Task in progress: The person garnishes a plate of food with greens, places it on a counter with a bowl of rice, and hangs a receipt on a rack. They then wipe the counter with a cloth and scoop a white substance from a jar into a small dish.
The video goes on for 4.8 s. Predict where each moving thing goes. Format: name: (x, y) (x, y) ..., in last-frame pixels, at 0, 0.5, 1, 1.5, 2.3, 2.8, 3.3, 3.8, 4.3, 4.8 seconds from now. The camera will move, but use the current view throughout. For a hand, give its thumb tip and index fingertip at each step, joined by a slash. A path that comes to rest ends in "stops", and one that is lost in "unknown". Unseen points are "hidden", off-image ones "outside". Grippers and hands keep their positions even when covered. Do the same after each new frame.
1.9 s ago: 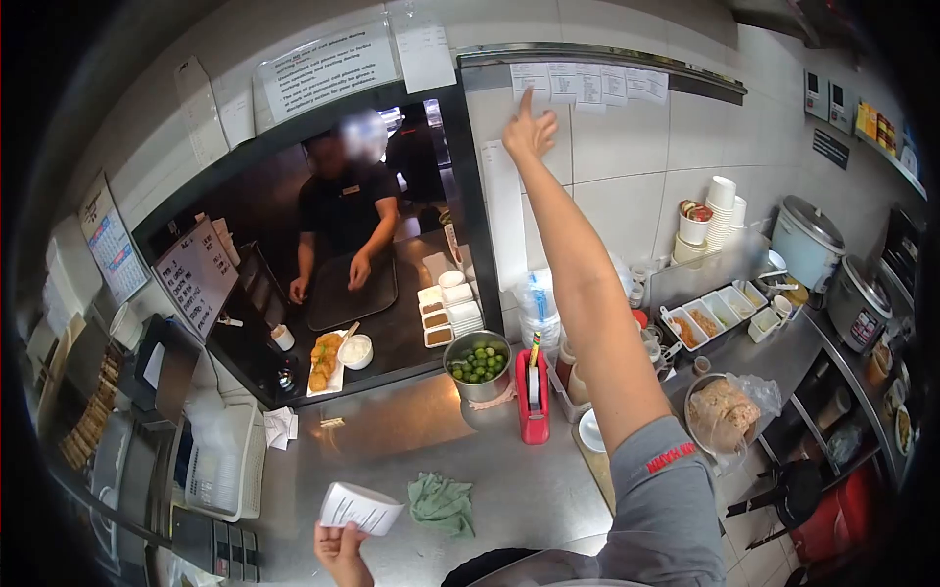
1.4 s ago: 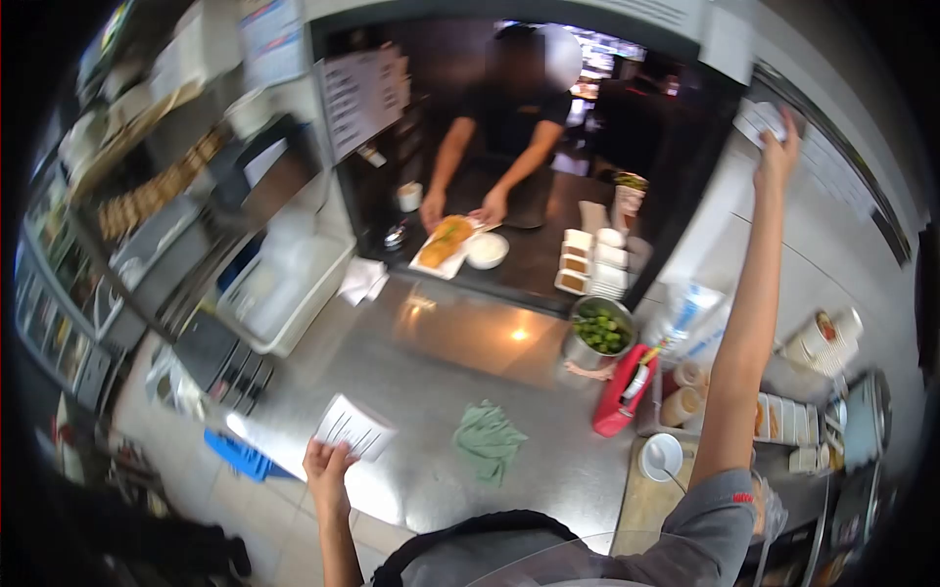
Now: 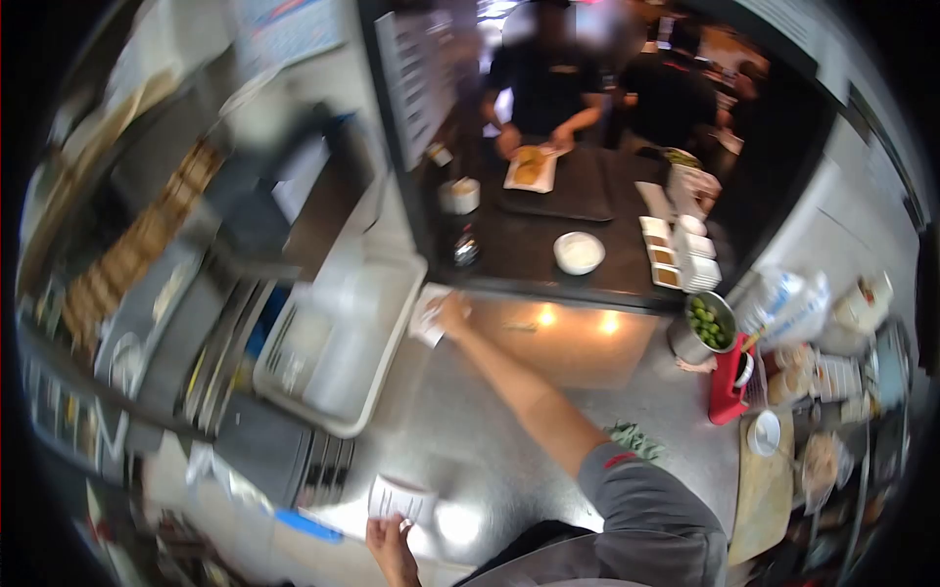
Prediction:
white order receipt, long printed slip: (401, 502) (629, 441) (700, 433) stops
white order ticket, medium length: hidden hidden (872, 151) (857, 125) stops
white order ticket, long: (884, 172) (884, 172) (884, 172) (884, 172) (865, 166) (858, 141) stops
white order ticket, medium length: (889, 178) (889, 178) (889, 178) (889, 178) (889, 178) (889, 178) (876, 173) (876, 168) (868, 151) (868, 151)
left hand: (396, 517)/(387, 521) (613, 448)/(610, 437) (692, 433)/(686, 426) stops
right hand: (429, 319)/(428, 309) (775, 197)/(801, 173) (857, 141)/(869, 133) (848, 125)/(860, 111) (872, 181)/(873, 177) (870, 150)/(869, 137) (870, 183)/(874, 181) (878, 188)/(875, 173) (884, 183)/(888, 176) (887, 195)/(888, 187)

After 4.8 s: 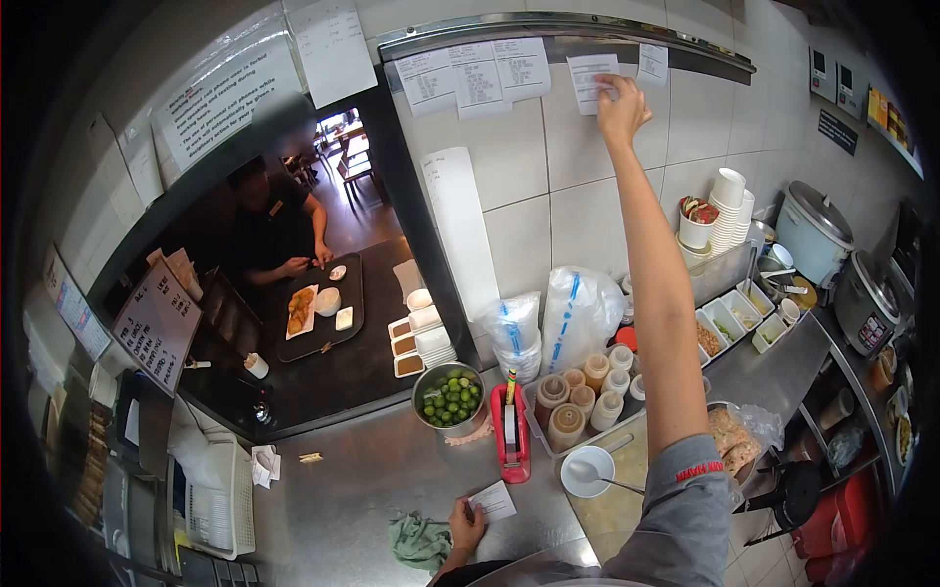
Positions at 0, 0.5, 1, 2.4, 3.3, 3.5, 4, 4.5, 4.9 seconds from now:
white order receipt, long printed slip: (492, 503) (491, 503) (492, 503) (391, 370) (365, 501) (364, 562) outside hidden hidden
white order ticket, short: (593, 82) (560, 57) (558, 57) (558, 57) (558, 57) (558, 57) hidden hidden hidden
white order ticket, small: (652, 65) (652, 65) (624, 70) (592, 58) (592, 58) (592, 58) hidden hidden hidden
left hand: (480, 505)/(471, 502) (480, 504)/(470, 501) (480, 505)/(471, 502) (383, 380)/(373, 381) (358, 512)/(347, 508) (350, 564)/(352, 570) outside unknown
right hand: (603, 89)/(599, 78) (582, 51)/(580, 39) (611, 91)/(619, 84) (418, 360)/(424, 325) (616, 62)/(642, 33) (423, 330)/(405, 263) outside unknown

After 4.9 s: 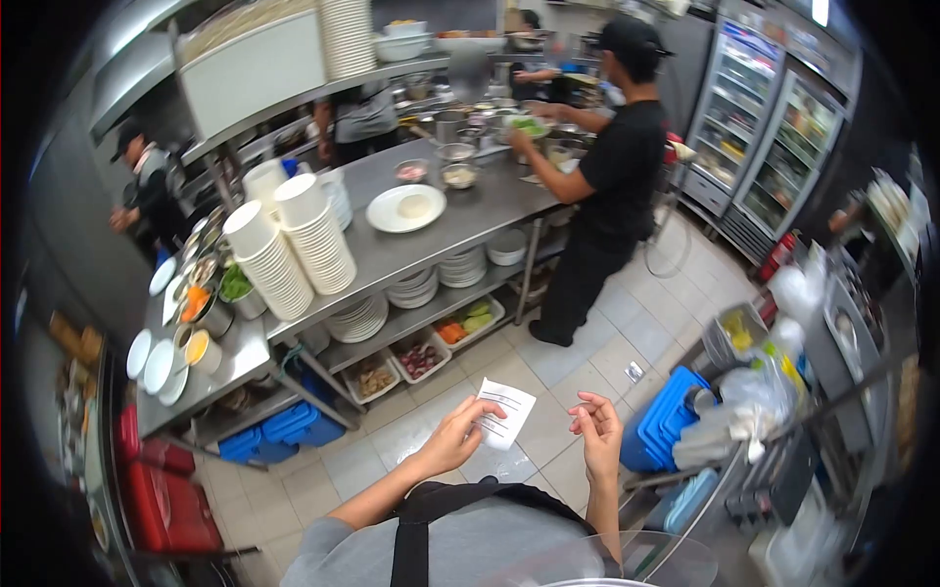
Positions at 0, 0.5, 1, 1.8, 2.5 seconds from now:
white order receipt, long printed slip: (502, 412) (434, 392) (312, 439) (489, 241) (472, 183)
left hand: (477, 432)/(503, 417) (429, 424)/(432, 385) (322, 468)/(301, 434) (473, 263)/(489, 238) (461, 194)/(474, 180)
right hand: (582, 410)/(582, 396) (492, 337)/(488, 325) (314, 401)/(300, 385) (544, 275)/(538, 273) (520, 171)/(514, 173)

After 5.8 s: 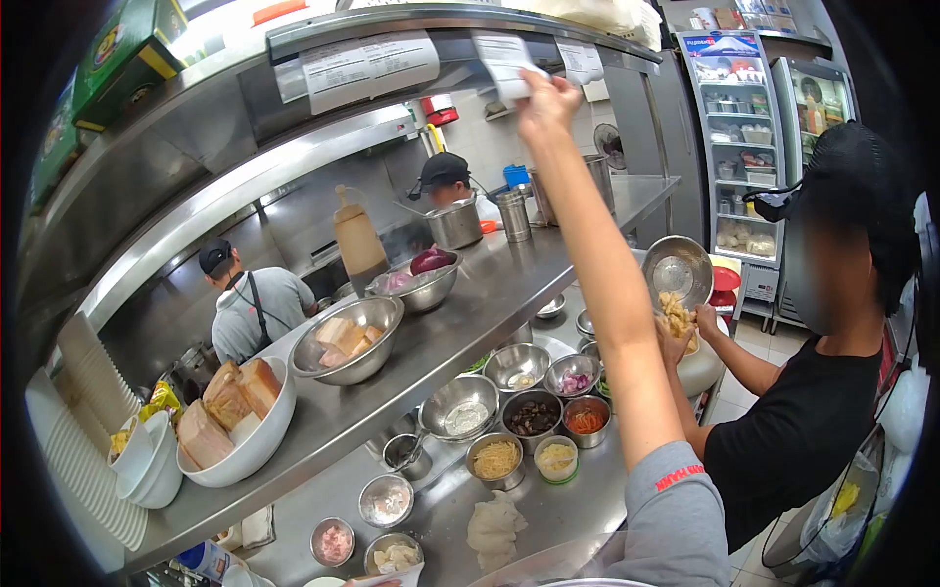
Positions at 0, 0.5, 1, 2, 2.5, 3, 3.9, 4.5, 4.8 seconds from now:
white order receipt, long printed slip: hidden (234, 187) (439, 138) (377, 77) hidden hidden hidden hidden hidden
white order receipt, torn-off copy: (507, 66) (531, 52) (531, 52) (531, 52) (535, 53) (541, 58) (513, 56) stops
white printed kitchen ticket: (399, 62) (399, 62) (482, 64) (479, 47) stops
white printed kitchen ticket: (336, 76) (336, 76) (414, 77) (424, 48) stops
white printed kitchen ticket: (577, 60) (577, 60) (577, 60) (577, 60) (577, 60) (577, 60) (579, 58) (557, 58) (549, 56)
left hand: outside (267, 216)/(260, 186) (412, 97)/(410, 115) (373, 82)/(374, 60) (371, 64)/(374, 26) (377, 79)/(379, 51) (326, 120)/(331, 103) (357, 123)/(363, 110) (350, 124)/(360, 111)
right hand: (527, 73)/(565, 81) (498, 48)/(501, 70) (502, 84)/(506, 86) (492, 51)/(470, 55) (521, 53)/(525, 34) (541, 72)/(563, 80) (576, 69)/(594, 83) (556, 84)/(552, 70) (557, 73)/(556, 56)

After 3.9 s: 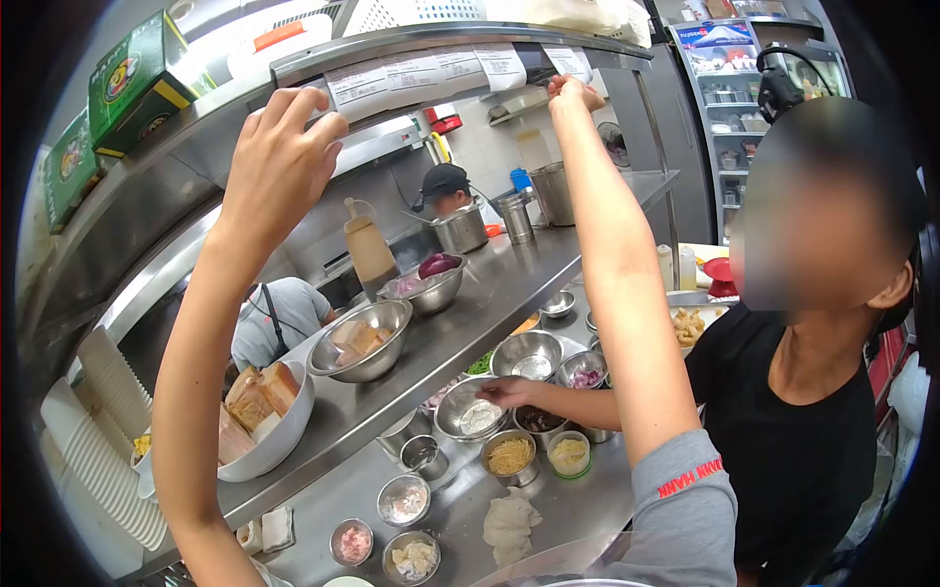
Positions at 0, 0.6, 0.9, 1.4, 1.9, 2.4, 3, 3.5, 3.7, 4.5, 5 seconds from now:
white printed kitchen ticket: (566, 63) (542, 66) (534, 65) hidden hidden hidden hidden hidden hidden hidden hidden
left hand: (331, 144)/(334, 128) (358, 145)/(363, 134) (352, 146)/(360, 134) unknown
right hand: (563, 74)/(582, 86) (543, 91)/(538, 78) (543, 81)/(542, 64) unknown

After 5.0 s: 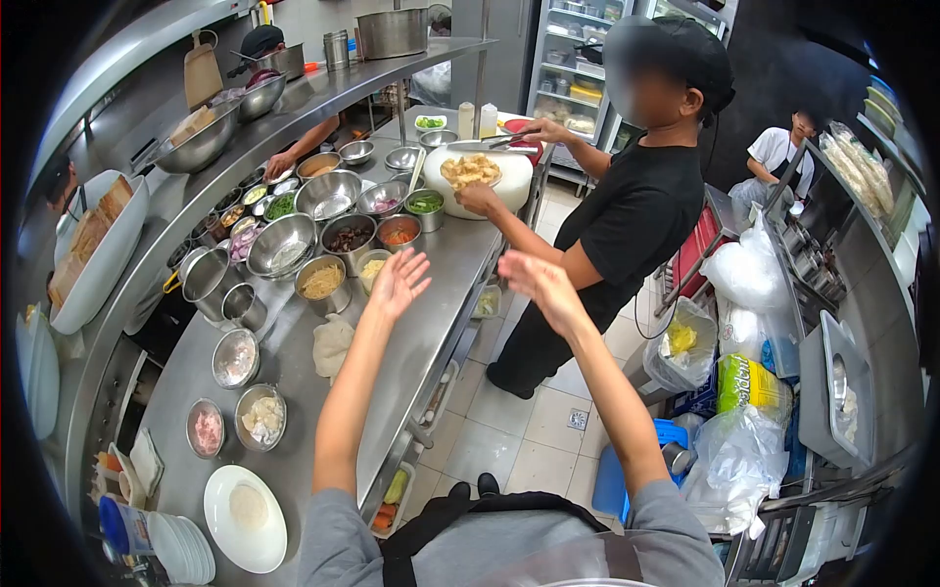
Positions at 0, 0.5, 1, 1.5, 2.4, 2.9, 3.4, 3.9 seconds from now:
square white bowl of fried food: (470, 172) (470, 172) (463, 317) (524, 405) (645, 566) outside outside outside
left hand: (398, 251)/(413, 247) (416, 232)/(423, 243) (424, 299)/(449, 294) (535, 364)/(557, 380) (687, 584)/outside outside outside outside
right hand: (527, 259)/(507, 257) (526, 194)/(519, 209) (498, 259)/(474, 288) (480, 313)/(468, 329) outside/(702, 586) unknown

